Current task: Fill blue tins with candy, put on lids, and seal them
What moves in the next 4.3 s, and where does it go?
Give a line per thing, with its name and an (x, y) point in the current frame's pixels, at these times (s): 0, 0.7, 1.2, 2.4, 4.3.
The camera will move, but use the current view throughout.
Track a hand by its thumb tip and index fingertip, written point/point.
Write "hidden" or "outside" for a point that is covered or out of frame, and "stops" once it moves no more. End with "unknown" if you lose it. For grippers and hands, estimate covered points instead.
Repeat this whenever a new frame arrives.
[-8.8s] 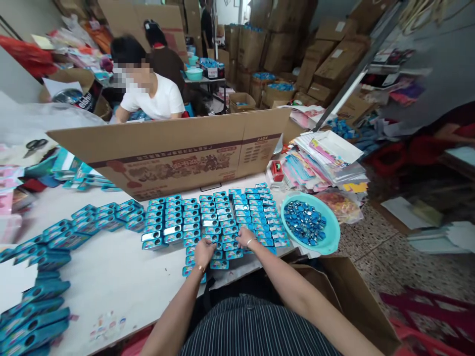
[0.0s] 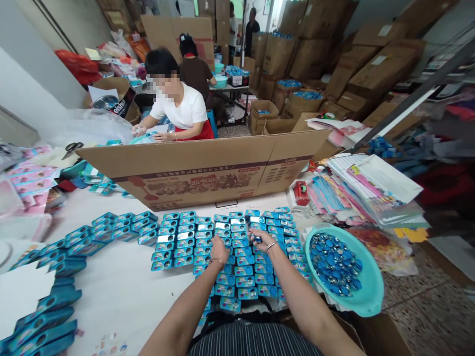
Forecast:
left hand: (228, 250)/(222, 239) (229, 250)/(220, 237) (228, 248)/(216, 229) (226, 243)/(219, 232) (226, 232)/(218, 227)
right hand: (251, 232)/(250, 229) (246, 238)/(245, 232) (240, 235)/(245, 233) (245, 231)/(244, 224) (334, 255)/(336, 259)

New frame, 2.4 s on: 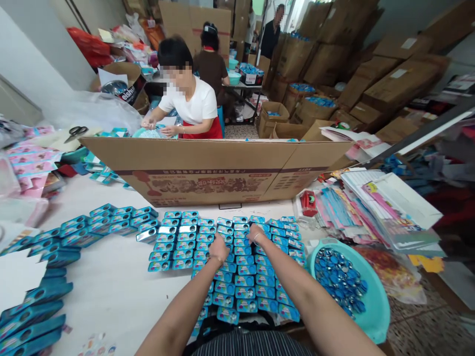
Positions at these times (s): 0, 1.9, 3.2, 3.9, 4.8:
handful of blue wrapped candies: hidden (341, 288) (253, 225) hidden (247, 220)
left hand: (228, 250)/(221, 237) (228, 237)/(220, 231) (250, 236)/(241, 218) (250, 239)/(240, 220) (230, 237)/(222, 222)
right hand: (248, 239)/(248, 231) (340, 275)/(342, 279) (248, 222)/(247, 224) (247, 224)/(246, 224) (241, 220)/(240, 216)

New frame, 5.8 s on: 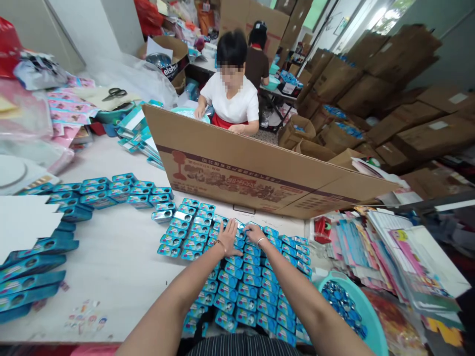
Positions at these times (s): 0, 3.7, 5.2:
left hand: (244, 254)/(237, 223) (230, 306)/(230, 294) (237, 311)/(230, 321)
right hand: (245, 233)/(242, 232) (293, 352)/(292, 339) (254, 305)/(256, 300)

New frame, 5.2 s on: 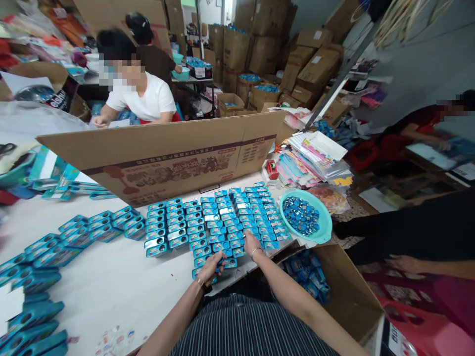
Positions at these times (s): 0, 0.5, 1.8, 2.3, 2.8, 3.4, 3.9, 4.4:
handful of blue wrapped candies: hidden (255, 242) hidden (260, 252) (253, 253) hidden hidden hidden
left hand: (224, 247)/(226, 258) (227, 253)/(228, 257) (231, 261)/(231, 256) (216, 257)/(218, 258) (204, 263)/(203, 262) (207, 260)/(205, 255) (202, 259)/(199, 263) (194, 270)/(193, 269)
right hand: (242, 241)/(242, 237) (248, 234)/(250, 237) (242, 242)/(243, 238) (251, 242)/(253, 243) (249, 250)/(247, 248) (245, 253)/(244, 247) (242, 251)/(247, 249) (211, 254)/(211, 250)

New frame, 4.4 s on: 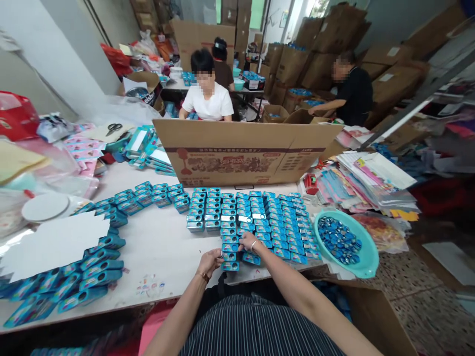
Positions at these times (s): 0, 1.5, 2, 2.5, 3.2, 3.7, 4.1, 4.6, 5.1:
handful of blue wrapped candies: hidden hidden hidden hidden hidden (246, 237) (243, 259) hidden hidden
left hand: (222, 252)/(221, 251) (231, 258)/(219, 245) (231, 260)/(224, 248) (231, 259)/(224, 251) (231, 259)/(224, 250) (231, 259)/(220, 252) (225, 260)/(217, 255) (227, 259)/(221, 252) unknown
right hand: (238, 244)/(239, 240) (234, 232)/(237, 233) (232, 231)/(232, 233) (233, 232)/(232, 229) (232, 233)/(234, 231) (237, 231)/(241, 234) (243, 261)/(242, 254) (235, 266)/(235, 256) (234, 257)/(237, 256)

